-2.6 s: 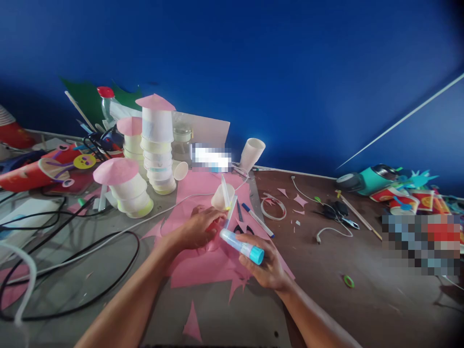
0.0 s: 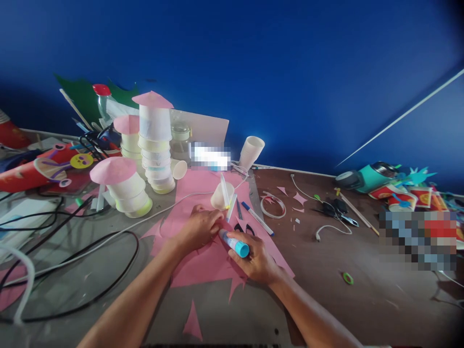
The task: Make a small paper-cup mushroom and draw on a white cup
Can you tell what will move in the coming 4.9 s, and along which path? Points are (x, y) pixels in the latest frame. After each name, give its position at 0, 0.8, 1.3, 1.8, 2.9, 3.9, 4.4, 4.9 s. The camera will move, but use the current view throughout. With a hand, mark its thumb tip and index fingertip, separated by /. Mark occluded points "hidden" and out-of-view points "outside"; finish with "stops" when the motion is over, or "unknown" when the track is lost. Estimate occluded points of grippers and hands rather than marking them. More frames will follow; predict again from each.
white and blue glue stick: (235, 244) (234, 250) (244, 246) (237, 250) (237, 247) (248, 236) (250, 236) (252, 234)
right hand: (230, 250)/(224, 237) (230, 257)/(223, 242) (239, 253)/(235, 240) (230, 256)/(226, 244) (230, 252)/(226, 242) (246, 242)/(241, 231) (246, 241)/(242, 228) (248, 240)/(245, 227)

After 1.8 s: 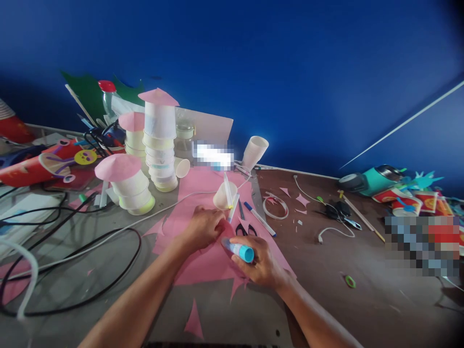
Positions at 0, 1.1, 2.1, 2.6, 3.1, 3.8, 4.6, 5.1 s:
white and blue glue stick: (239, 249) (239, 246) (251, 237) (252, 236) (254, 234) (251, 238) (241, 241) (241, 241)
right hand: (232, 256)/(228, 244) (232, 252)/(228, 242) (248, 242)/(244, 230) (248, 241)/(245, 228) (250, 240)/(248, 227) (246, 243)/(243, 229) (235, 247)/(232, 233) (235, 247)/(232, 233)

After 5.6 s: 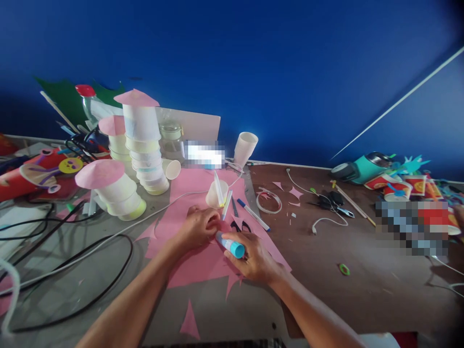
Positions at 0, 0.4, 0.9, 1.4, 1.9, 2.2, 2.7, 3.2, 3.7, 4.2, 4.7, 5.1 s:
white and blue glue stick: (231, 245) (229, 248) (243, 240) (237, 240) (236, 244) (237, 247) (235, 242) (265, 218) (247, 219) (255, 214) (255, 238) (245, 240)
small pink paper cone cap: (218, 229) (218, 230) (218, 230) (221, 231) (223, 234) (221, 234) (222, 234) (222, 233) (226, 235) (231, 221) (219, 220) (225, 223)
left hand: (213, 224)/(215, 224) (213, 226)/(215, 230) (212, 226)/(214, 231) (216, 223)/(214, 231) (215, 226)/(214, 233) (214, 226)/(215, 232) (217, 226)/(215, 231) (214, 226)/(214, 232) (221, 226)/(219, 232) (233, 229)/(240, 215) (214, 208)/(225, 213) (216, 209)/(235, 215)
right hand: (224, 252)/(220, 237) (226, 254)/(218, 242) (237, 247)/(232, 236) (233, 245)/(228, 233) (230, 251)/(224, 240) (230, 254)/(226, 243) (229, 246)/(224, 235) (263, 228)/(259, 210) (238, 228)/(241, 211) (245, 221)/(253, 204) (254, 269)/(256, 231) (241, 257)/(239, 231)

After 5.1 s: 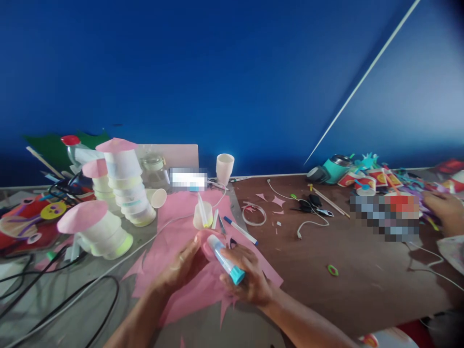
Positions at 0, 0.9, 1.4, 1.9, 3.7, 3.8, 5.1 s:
white and blue glue stick: (226, 259) (210, 260) (215, 251) (213, 260) (222, 254) (217, 264) (217, 255)
left hand: (199, 233)/(219, 235) (202, 229)/(213, 242) (197, 224)/(212, 227) (198, 226)/(215, 231) (202, 226)/(213, 229) (200, 226)/(214, 244) unknown
right hand: (224, 278)/(219, 251) (212, 277)/(201, 269) (211, 258)/(207, 243) (213, 272)/(199, 268) (219, 262)/(211, 251) (219, 273)/(208, 266) (213, 266)/(208, 253)

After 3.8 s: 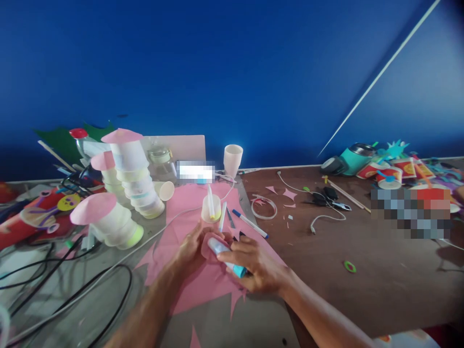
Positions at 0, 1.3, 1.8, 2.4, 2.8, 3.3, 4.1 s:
white and blue glue stick: (227, 257) (227, 248) (229, 240) (230, 255) (227, 260) (233, 244) (233, 246)
small pink paper cone cap: (213, 245) hidden hidden (220, 241) (216, 243) (218, 241) (223, 238)
right hand: (229, 266)/(217, 259) (222, 258)/(217, 246) (227, 248)/(224, 238) (237, 263)/(220, 263) (234, 269)/(218, 268) (230, 256)/(220, 241) (230, 258)/(221, 252)

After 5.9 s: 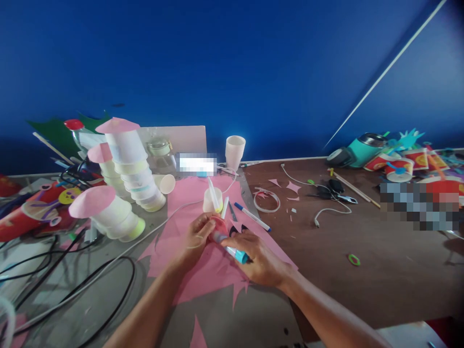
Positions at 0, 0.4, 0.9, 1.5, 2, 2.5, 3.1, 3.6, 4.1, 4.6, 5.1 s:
white and blue glue stick: (231, 247) (233, 249) (238, 236) (235, 237) (234, 247) (233, 233) (230, 250) (234, 250) (239, 238) (234, 239) (230, 243)
small pink paper cone cap: (217, 228) (218, 229) (214, 229) (220, 232) (222, 234) (221, 235) (220, 235) (224, 237) (214, 229) (221, 235) (222, 234)
left hand: (217, 219)/(221, 217) (220, 224)/(221, 218) (215, 224)/(217, 217) (212, 212)/(224, 219) (218, 222)/(229, 226) (211, 214)/(230, 221) (208, 211)/(232, 223) (225, 225)/(232, 235) (213, 212)/(219, 216) (211, 212)/(230, 223) (207, 209)/(234, 225)
right hand: (233, 255)/(217, 247) (233, 255)/(217, 247) (236, 248)/(227, 233) (231, 248)/(222, 231) (227, 258)/(217, 242) (230, 237)/(228, 229) (237, 257)/(219, 256) (234, 257)/(217, 254) (236, 249)/(226, 234) (229, 257)/(222, 236) (233, 253)/(218, 245)

